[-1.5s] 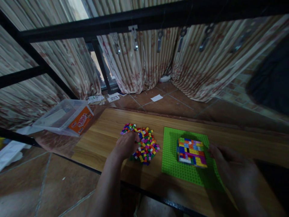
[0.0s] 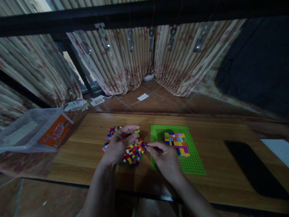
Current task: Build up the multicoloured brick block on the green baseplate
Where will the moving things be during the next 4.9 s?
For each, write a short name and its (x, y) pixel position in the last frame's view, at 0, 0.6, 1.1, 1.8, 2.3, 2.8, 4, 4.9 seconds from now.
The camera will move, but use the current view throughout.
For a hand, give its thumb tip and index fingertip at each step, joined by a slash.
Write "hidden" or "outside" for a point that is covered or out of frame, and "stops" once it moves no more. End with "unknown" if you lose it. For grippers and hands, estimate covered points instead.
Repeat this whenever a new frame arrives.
lime green brick: (137, 132) (155, 135) (180, 140) (190, 139) (183, 138) hidden hidden hidden
left hand: (139, 136)/(139, 131) (156, 137)/(155, 134) (181, 140)/(178, 136) (169, 135)/(172, 132) (177, 144)/(182, 140) (177, 145)/(182, 140) (123, 135)/(128, 133) (139, 132)/(141, 131)
right hand: (147, 147)/(145, 147) (157, 147)/(151, 148) (184, 144)/(177, 136) (193, 141)/(189, 138) (186, 141)/(182, 136) (185, 135)/(183, 133) (188, 136)/(186, 136) (191, 133)/(189, 133)

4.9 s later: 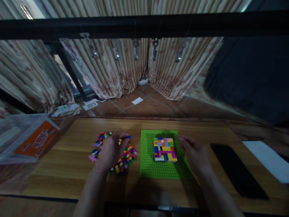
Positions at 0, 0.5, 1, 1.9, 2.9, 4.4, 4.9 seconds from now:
blue brick: (129, 137) (165, 140) (168, 140) hidden hidden hidden hidden
yellow brick: hidden hidden hidden hidden hidden (145, 136) (171, 139)
left hand: (128, 139)/(130, 137) (162, 144)/(166, 143) (166, 144)/(169, 143) (161, 138)/(162, 133) (156, 136)/(155, 131) (144, 137)/(147, 135) (165, 144)/(174, 140)
right hand: (179, 138)/(178, 137) (178, 138)/(175, 138) (176, 139)/(173, 139) (170, 141)/(168, 137) (179, 137)/(177, 136) (179, 136)/(178, 136) (179, 137)/(175, 137)

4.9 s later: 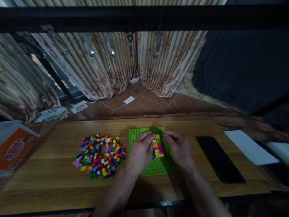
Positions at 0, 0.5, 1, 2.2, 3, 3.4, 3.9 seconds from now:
pink brick: hidden hidden hidden hidden hidden (147, 138) (153, 138)
left hand: (151, 142)/(159, 137) (153, 143)/(158, 133) (152, 142)/(156, 132) (108, 146)/(114, 143) (121, 145)/(122, 149) (146, 141)/(148, 144) (151, 141)/(154, 142)
right hand: (164, 133)/(162, 134) (165, 135)/(163, 134) (156, 138)/(156, 135) (162, 135)/(162, 134) stops

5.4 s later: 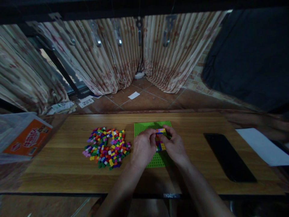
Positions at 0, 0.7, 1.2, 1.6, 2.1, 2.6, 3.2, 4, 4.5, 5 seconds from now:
small yellow brick: hidden hidden hidden hidden hidden (154, 131) (174, 126) (174, 128) (172, 128) (170, 131)
left hand: (154, 135)/(159, 134) (150, 134)/(155, 131) (114, 141)/(119, 139) (119, 133)/(123, 131) (125, 129)/(128, 130) (154, 135)/(155, 134) (148, 134)/(151, 135) (153, 136)/(157, 123) (152, 135)/(156, 122) (154, 135)/(156, 125)
right hand: (160, 134)/(162, 126) (161, 133)/(163, 126) (166, 130)/(166, 128) (166, 130)/(166, 128) (168, 129)/(168, 126) (155, 134)/(154, 135) (176, 126)/(175, 127) (174, 128)/(176, 127) (174, 128)/(174, 127) (169, 132)/(171, 128)

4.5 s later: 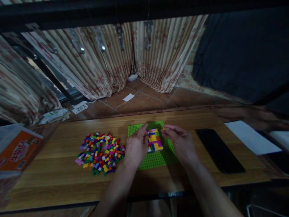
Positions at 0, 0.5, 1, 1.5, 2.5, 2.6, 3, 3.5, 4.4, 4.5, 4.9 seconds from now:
small yellow brick: (163, 128) (161, 131) (152, 135) (149, 136) hidden hidden hidden hidden hidden hidden hidden
left hand: (145, 136)/(148, 124) (147, 137)/(149, 127) (143, 138)/(144, 126) (142, 137)/(142, 126) (145, 137)/(145, 127) (145, 137)/(145, 127) (144, 137)/(145, 127) (108, 146)/(111, 143) (109, 144)/(115, 141) (108, 144)/(114, 142) (119, 138)/(122, 138)
right hand: (164, 128)/(165, 127) (160, 133)/(162, 128) (154, 137)/(150, 132) (151, 138)/(146, 133) (151, 134)/(150, 128) (151, 135)/(151, 128) (150, 134)/(151, 127) (161, 129)/(162, 127) (158, 131)/(159, 128) stops

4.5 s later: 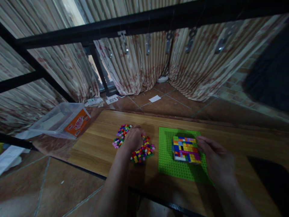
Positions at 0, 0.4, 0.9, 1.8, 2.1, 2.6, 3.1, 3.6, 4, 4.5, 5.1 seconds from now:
left hand: (140, 137)/(145, 137) (154, 134)/(156, 136) (177, 141)/(184, 139) (179, 141)/(185, 131) (180, 141)/(182, 130) (179, 141)/(181, 130) (152, 133)/(157, 131) (138, 139)/(142, 137) (139, 136)/(142, 137) (177, 139)/(183, 141) (177, 141)/(181, 140)
right hand: (198, 140)/(198, 138) (199, 138)/(198, 137) (200, 137)/(197, 136) (192, 139)/(192, 133) (186, 140)/(187, 132) (184, 139)/(185, 132) (193, 138)/(193, 135) (193, 139)/(191, 136) stops

